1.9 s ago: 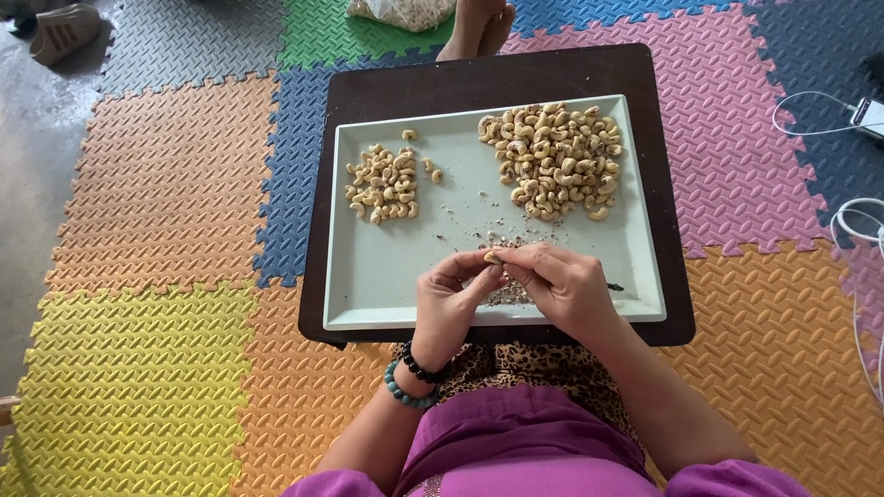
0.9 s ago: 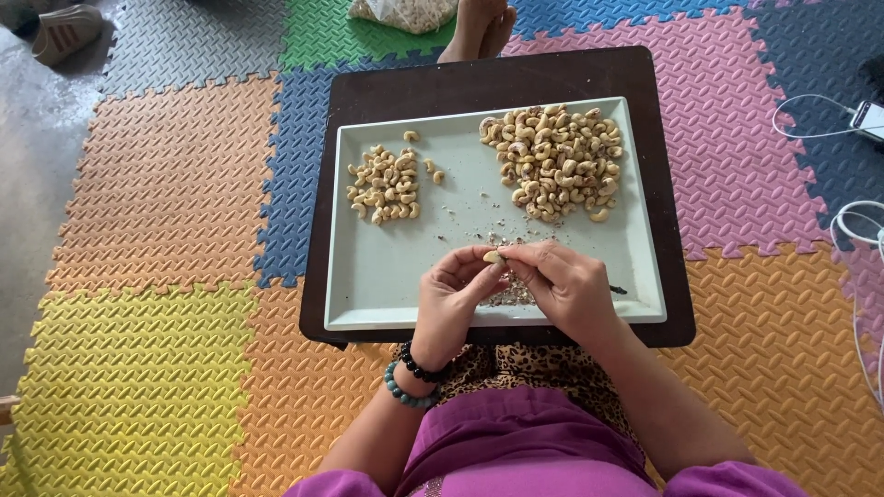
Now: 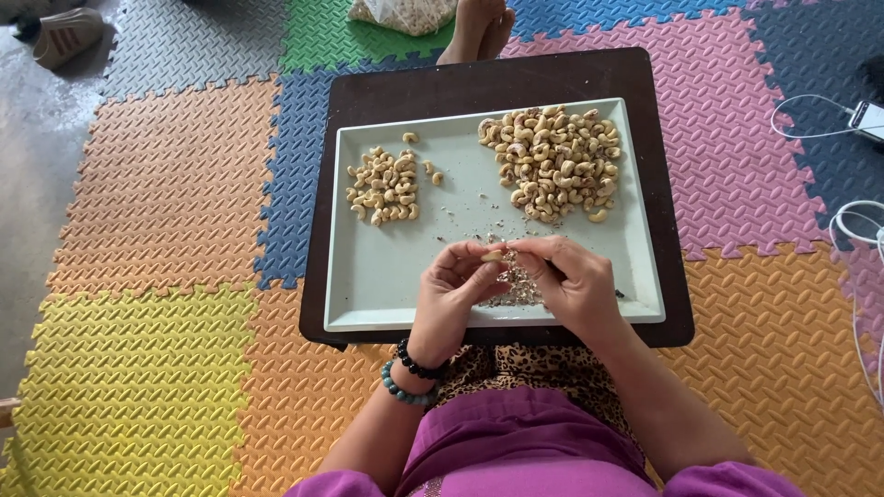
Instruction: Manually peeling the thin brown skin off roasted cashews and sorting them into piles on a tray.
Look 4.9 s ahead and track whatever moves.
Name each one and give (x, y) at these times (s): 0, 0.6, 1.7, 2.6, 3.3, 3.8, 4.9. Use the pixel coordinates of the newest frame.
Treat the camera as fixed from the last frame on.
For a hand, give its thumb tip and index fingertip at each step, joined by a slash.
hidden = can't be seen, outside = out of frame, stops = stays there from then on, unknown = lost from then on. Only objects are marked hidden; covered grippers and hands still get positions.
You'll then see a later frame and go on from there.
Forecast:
left hand: (494, 264)/(488, 248) (489, 263)/(488, 253) (424, 194)/(421, 184) (497, 199)/(495, 191) (506, 257)/(503, 227) (501, 259)/(499, 230) (498, 263)/(498, 239)

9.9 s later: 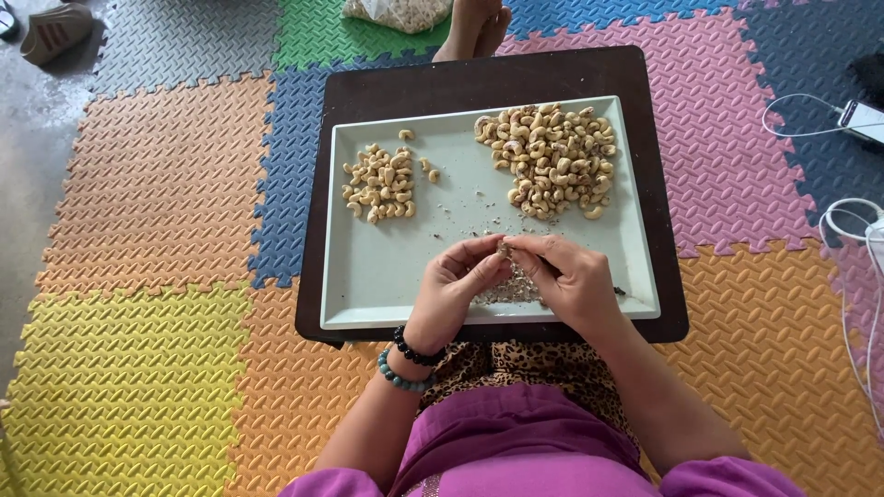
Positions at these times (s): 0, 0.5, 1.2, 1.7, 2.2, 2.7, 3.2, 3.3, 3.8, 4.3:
left hand: (497, 258)/(500, 238) (495, 258)/(496, 236) (496, 260)/(495, 239) (502, 264)/(493, 242) (492, 257)/(487, 238) (506, 265)/(499, 245) (505, 263)/(492, 254) stops

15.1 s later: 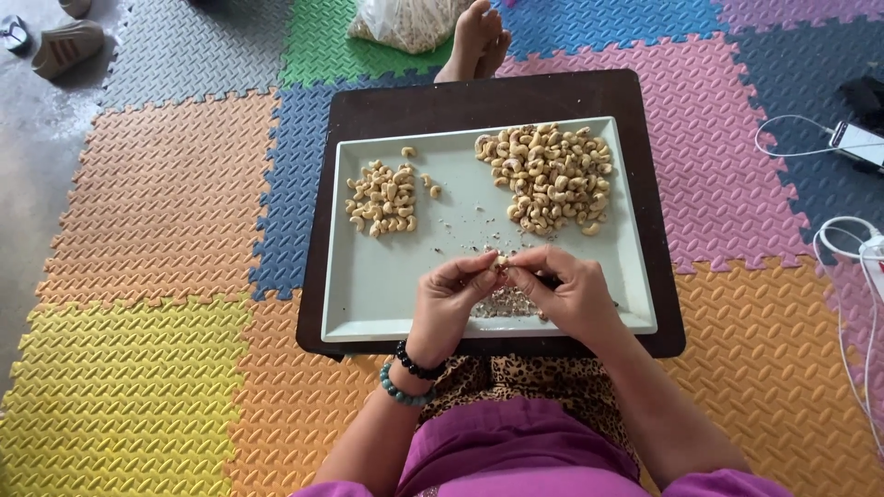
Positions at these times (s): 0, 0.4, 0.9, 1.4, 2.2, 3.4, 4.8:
right hand: (507, 272)/(509, 265) (507, 272)/(508, 263) (505, 277)/(503, 248) (508, 272)/(502, 254) (507, 270)/(504, 243) (508, 271)/(509, 253) (513, 269)/(501, 256)

